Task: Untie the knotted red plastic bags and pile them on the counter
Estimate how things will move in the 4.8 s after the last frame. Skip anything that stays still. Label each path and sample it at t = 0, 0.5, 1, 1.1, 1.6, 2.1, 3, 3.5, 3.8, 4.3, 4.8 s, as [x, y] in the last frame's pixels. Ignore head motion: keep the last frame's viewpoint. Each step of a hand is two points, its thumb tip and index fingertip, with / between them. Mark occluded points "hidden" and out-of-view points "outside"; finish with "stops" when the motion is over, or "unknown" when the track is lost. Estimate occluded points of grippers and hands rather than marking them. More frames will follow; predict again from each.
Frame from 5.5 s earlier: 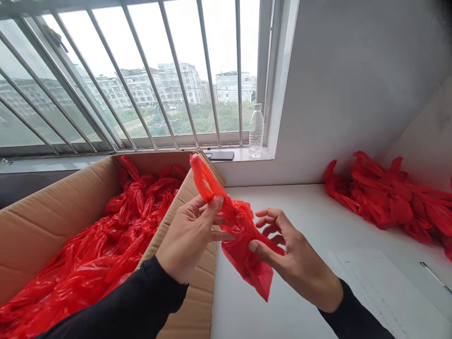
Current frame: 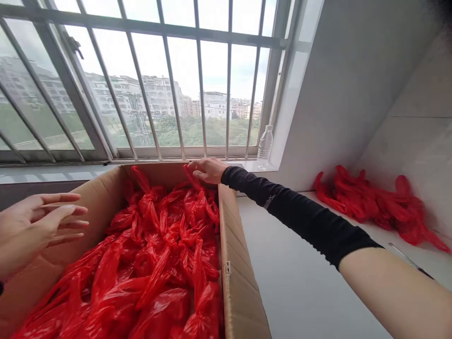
knotted red plastic bag: [327, 195] [333, 180] [333, 190] [328, 191] [382, 200] [356, 193] [336, 209] [330, 212] [334, 213] [330, 202] [317, 207]
right hand: [190, 175]/[186, 170] [318, 193]/[319, 189] [312, 196]/[311, 195] [311, 193]/[310, 194] [353, 189]/[346, 189] [341, 214]/[315, 191] [332, 214]/[309, 198] [340, 225]/[312, 196] [339, 219]/[314, 196] [333, 228]/[334, 196] [349, 271]/[342, 237]

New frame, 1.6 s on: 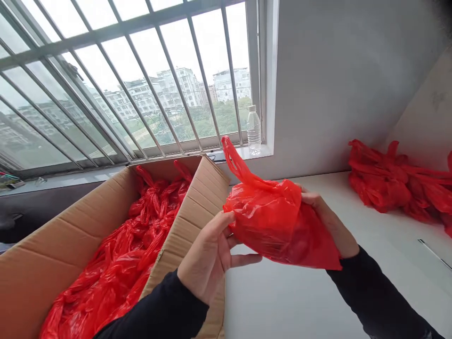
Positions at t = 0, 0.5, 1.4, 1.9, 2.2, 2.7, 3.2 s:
knotted red plastic bag: [275, 221] [255, 210] [248, 221] [248, 223] [252, 224] [258, 209] [231, 218]
left hand: [239, 211]/[248, 208] [238, 217]/[231, 201] [235, 214]/[239, 207] [248, 227]/[246, 221] [257, 234]/[255, 219] [249, 216]/[246, 206] [240, 204]/[248, 198]
right hand: [296, 193]/[287, 193] [276, 222]/[272, 189] [268, 220]/[262, 198] [267, 234]/[260, 197] [270, 227]/[263, 197] [269, 234]/[272, 201] [253, 281]/[243, 252]

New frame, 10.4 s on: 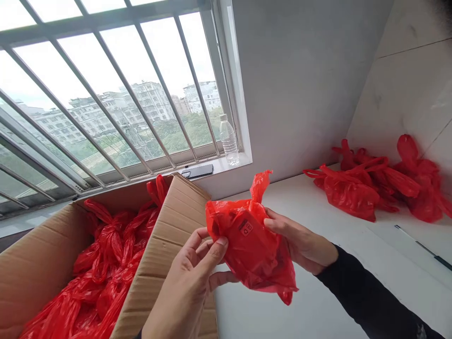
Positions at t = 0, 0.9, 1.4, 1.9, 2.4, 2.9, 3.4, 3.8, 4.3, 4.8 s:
knotted red plastic bag: [251, 245] [286, 270] [294, 288] [299, 297] [287, 293] [294, 294] [301, 296] [292, 291] [288, 283] [290, 275]
right hand: [264, 218]/[249, 214] [274, 269]/[264, 250] [290, 261]/[281, 251] [297, 251]/[292, 254] [288, 269]/[281, 260] [296, 253]/[284, 252] [297, 250]/[289, 245] [295, 261]/[292, 257] [294, 263]/[290, 258] [296, 253]/[285, 245]

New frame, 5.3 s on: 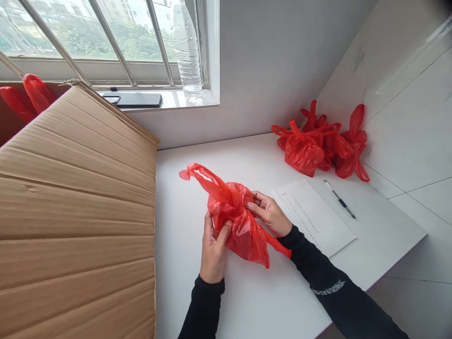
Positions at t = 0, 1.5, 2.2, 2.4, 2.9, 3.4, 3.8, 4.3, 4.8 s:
knotted red plastic bag: [237, 220] [221, 213] [235, 230] [234, 238] [236, 239] [242, 232] [236, 225] [233, 221] [230, 219]
left hand: [230, 220]/[222, 204] [233, 223]/[210, 203] [223, 228]/[225, 213] [221, 232]/[225, 220] [232, 230]/[228, 225] [242, 232]/[239, 223] [236, 227]/[228, 215] [227, 229]/[223, 220] [234, 230]/[228, 223]
right hand: [248, 202]/[243, 198] [237, 223]/[231, 202] [246, 205]/[239, 201] [244, 215]/[238, 210] [242, 218]/[238, 211] [247, 207]/[246, 204] [249, 205]/[243, 196] [242, 215]/[239, 197] [245, 212]/[241, 188]

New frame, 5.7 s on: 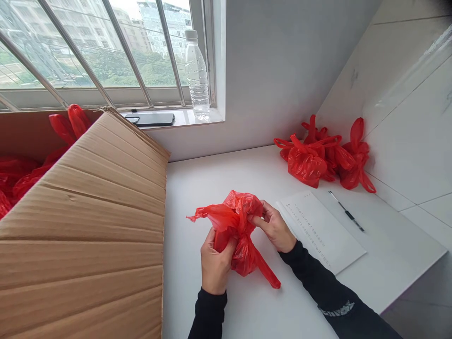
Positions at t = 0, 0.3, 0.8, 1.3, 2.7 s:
knotted red plastic bag: [238, 229] [235, 224] [232, 224] [228, 223] [239, 232]
left hand: [238, 234]/[231, 227] [232, 234]/[221, 216] [234, 235]/[225, 217] [231, 235]/[224, 219] [244, 241]/[235, 218]
right hand: [250, 216]/[250, 213] [251, 213]/[244, 208] [245, 221]/[240, 209] [243, 227]/[240, 207] [256, 208]/[252, 198]

